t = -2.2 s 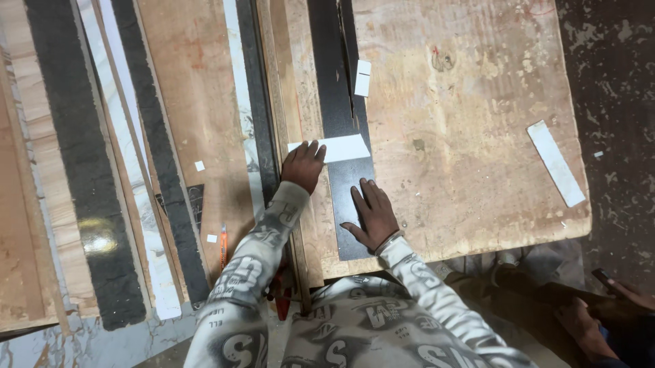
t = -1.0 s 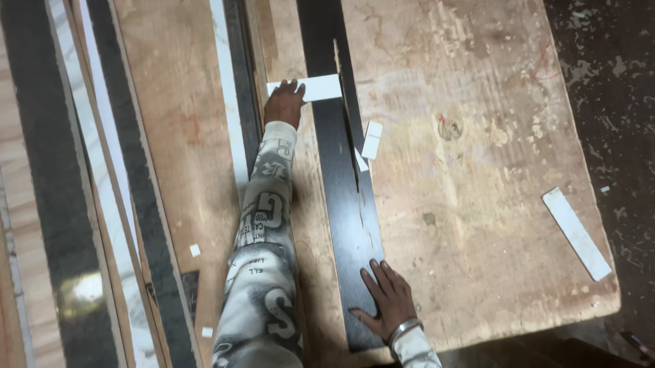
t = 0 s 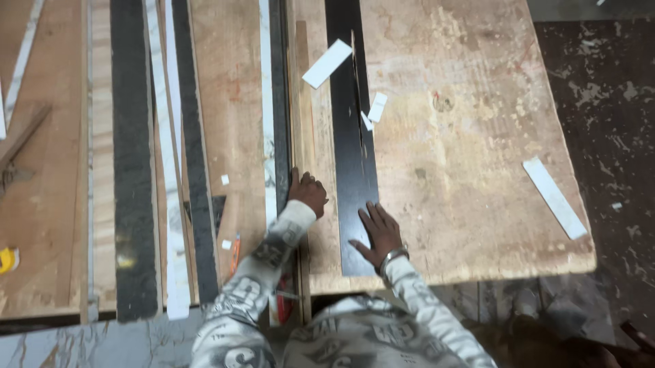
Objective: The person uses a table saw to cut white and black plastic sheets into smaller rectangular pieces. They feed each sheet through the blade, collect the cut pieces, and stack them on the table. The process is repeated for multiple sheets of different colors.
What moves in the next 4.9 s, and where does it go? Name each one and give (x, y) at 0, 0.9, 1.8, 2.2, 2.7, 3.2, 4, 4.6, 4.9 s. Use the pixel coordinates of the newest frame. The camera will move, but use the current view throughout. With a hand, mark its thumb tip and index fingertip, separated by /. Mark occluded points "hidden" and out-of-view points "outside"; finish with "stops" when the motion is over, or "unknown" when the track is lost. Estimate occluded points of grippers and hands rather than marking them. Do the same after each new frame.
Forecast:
white laminate strip: (555, 198) (555, 198) (555, 198) (553, 195) (486, 187) (339, 182) (344, 169) (341, 141) (329, 122)
left hand: (325, 200)/(315, 189) (322, 208)/(318, 198) (306, 224)/(282, 194) (303, 227)/(285, 197) (327, 231)/(318, 205) (324, 218)/(313, 220) (330, 185)/(334, 170) (326, 154)/(330, 144) (319, 137)/(327, 122)
right hand: (352, 241)/(362, 208) (354, 238)/(363, 207) (359, 242)/(361, 213) (520, 200)/(565, 188) (481, 202)/(492, 197) (344, 205)/(343, 174) (369, 193)/(372, 180) (377, 207)/(380, 191) (378, 207)/(381, 193)

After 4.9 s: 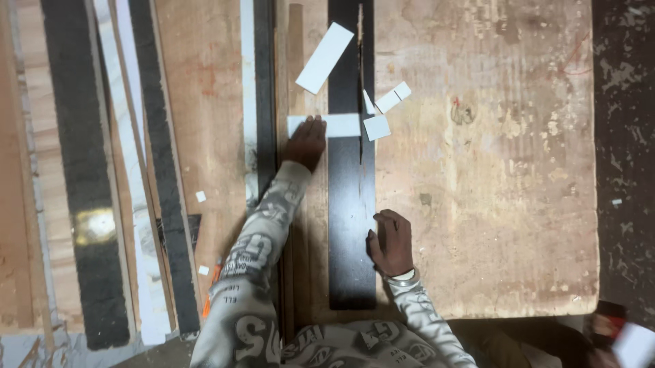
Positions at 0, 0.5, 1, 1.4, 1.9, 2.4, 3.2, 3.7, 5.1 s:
white laminate strip: (324, 126) (331, 30) (324, 49) (324, 49) (324, 49) (324, 49) (324, 49) hidden hidden
white laminate strip: hidden (447, 252) (446, 246) (375, 214) (335, 199) (333, 188) (344, 186) (347, 209) (330, 138)
left hand: (312, 135)/(322, 118) (315, 39)/(312, 20) (306, 183)/(304, 160) (309, 227)/(302, 226) (322, 213)/(325, 196) (323, 199)/(324, 182) (330, 196)/(328, 182) (337, 230)/(333, 224) (317, 146)/(319, 138)
right hand: (373, 232)/(378, 217) (375, 236)/(379, 220) (430, 264)/(451, 242) (387, 224)/(385, 212) (354, 231)/(362, 205) (342, 226)/(353, 195) (346, 229)/(358, 203) (358, 222)/(354, 200) (354, 246)/(359, 221)

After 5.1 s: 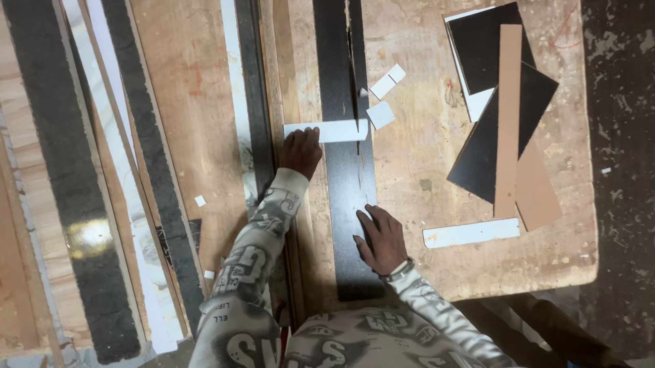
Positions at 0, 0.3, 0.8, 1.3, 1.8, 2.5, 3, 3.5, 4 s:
white laminate strip: (325, 131) (315, 74) outside (287, 23) hidden hidden hidden hidden hidden
white strip with orange mark: (471, 233) (471, 233) (471, 233) (458, 248) (391, 181) (346, 192) (342, 192) (338, 157) (335, 127)
left hand: (312, 140)/(313, 131) (304, 89)/(305, 78) (291, 26)/(292, 7) (325, 198)/(330, 187) (332, 219)/(329, 207) (334, 209)/(342, 188) (322, 205)/(329, 185) (316, 171)/(323, 155) (314, 141)/(318, 124)
right hand: (358, 238)/(361, 212) (357, 239)/(361, 213) (406, 241)/(413, 225) (439, 241)/(441, 223) (414, 183)/(418, 180) (372, 186)/(378, 187) (365, 208)/(394, 187) (380, 207)/(393, 190) (386, 209)/(394, 198)

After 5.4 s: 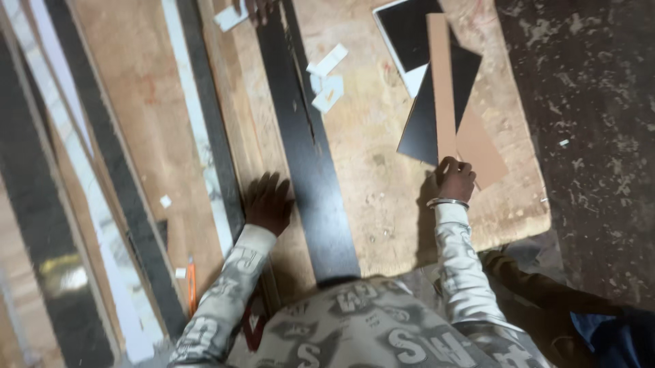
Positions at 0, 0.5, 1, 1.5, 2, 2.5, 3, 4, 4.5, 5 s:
narrow tan laminate strip: (443, 94) (463, 123) (509, 145) (514, 153) stops
black rectangular panel: (439, 103) (439, 103) (439, 103) (440, 98) (441, 95) (454, 130) (348, 207) (348, 228) (403, 197) (424, 184)
left hand: (289, 201)/(285, 182) (283, 211)/(283, 196) (284, 210)/(282, 201) (284, 210)/(280, 204) (282, 209)/(279, 207) (282, 207)/(280, 205) (260, 207)/(263, 193) (231, 265)/(229, 252) (241, 338)/(227, 329) (258, 335)/(242, 328)
right hand: (427, 174)/(445, 160) (442, 188)/(451, 187) (474, 185)/(486, 190) (416, 136)/(474, 127) (407, 139)/(469, 129) (436, 149)/(453, 147) (388, 240)/(379, 226) (385, 257)/(407, 211) (422, 237)/(455, 200) (402, 271)/(403, 267)

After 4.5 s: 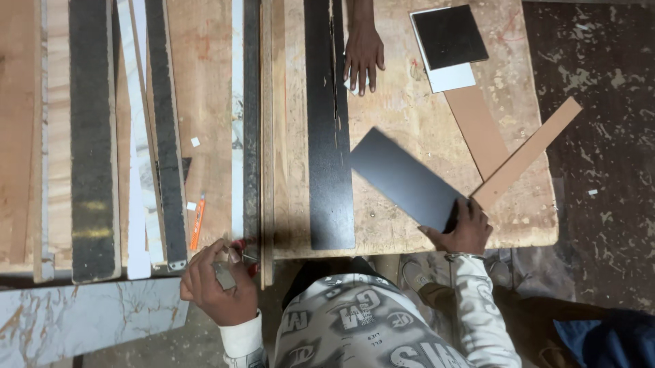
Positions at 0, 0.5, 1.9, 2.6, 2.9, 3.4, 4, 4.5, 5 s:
black rectangular panel: (409, 181) (432, 172) stops
long white marble-patterned strip: (141, 123) (141, 123) (152, 144) (167, 163) (176, 184) (310, 161) (283, 165) (286, 164) (233, 184)
left hand: (232, 254)/(222, 242) (248, 260)/(235, 250) (213, 215)/(165, 222) (225, 263)/(220, 244) (242, 285)/(224, 259) (305, 269)/(325, 262) (304, 290)/(303, 282) (320, 300)/(314, 293) (266, 329)/(265, 313)
right hand: (423, 230)/(462, 199) (399, 267)/(401, 264) (372, 268)/(372, 265) (191, 244)/(193, 234) (216, 265)/(214, 254) (305, 224)/(305, 193) (293, 214)/(292, 204) (315, 221)/(311, 210) (265, 243)/(254, 220)

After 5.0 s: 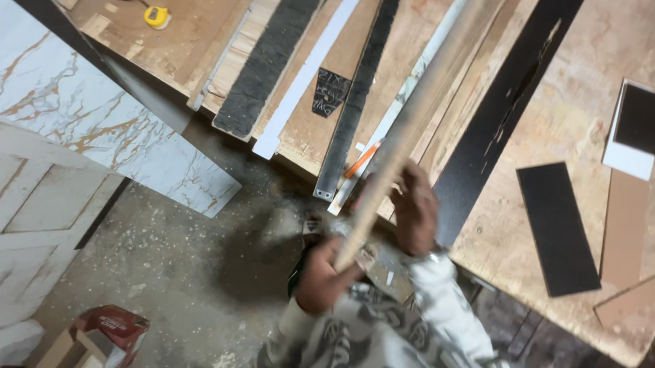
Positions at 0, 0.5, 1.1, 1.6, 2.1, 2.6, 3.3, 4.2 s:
long white marble-patterned strip: (411, 125) (310, 86) (325, 95) stops
long wide dark grey marbled board: (266, 66) (266, 66) (266, 66) (276, 54) (326, 112) (421, 156) (455, 185) (465, 180)
left hand: (362, 259)/(363, 246) (300, 220)/(295, 209) (264, 136)/(243, 129) (236, 120)/(239, 121) (280, 241)/(283, 226) (345, 291)/(354, 272) (356, 245)/(365, 240) (401, 201)/(398, 190)
right hand: (414, 189)/(403, 166) (320, 176)/(349, 143) (318, 184)/(341, 159) (307, 197)/(319, 173) (339, 124)/(332, 114) (415, 183)/(422, 163) (444, 206)/(445, 202) (457, 212)/(454, 209)

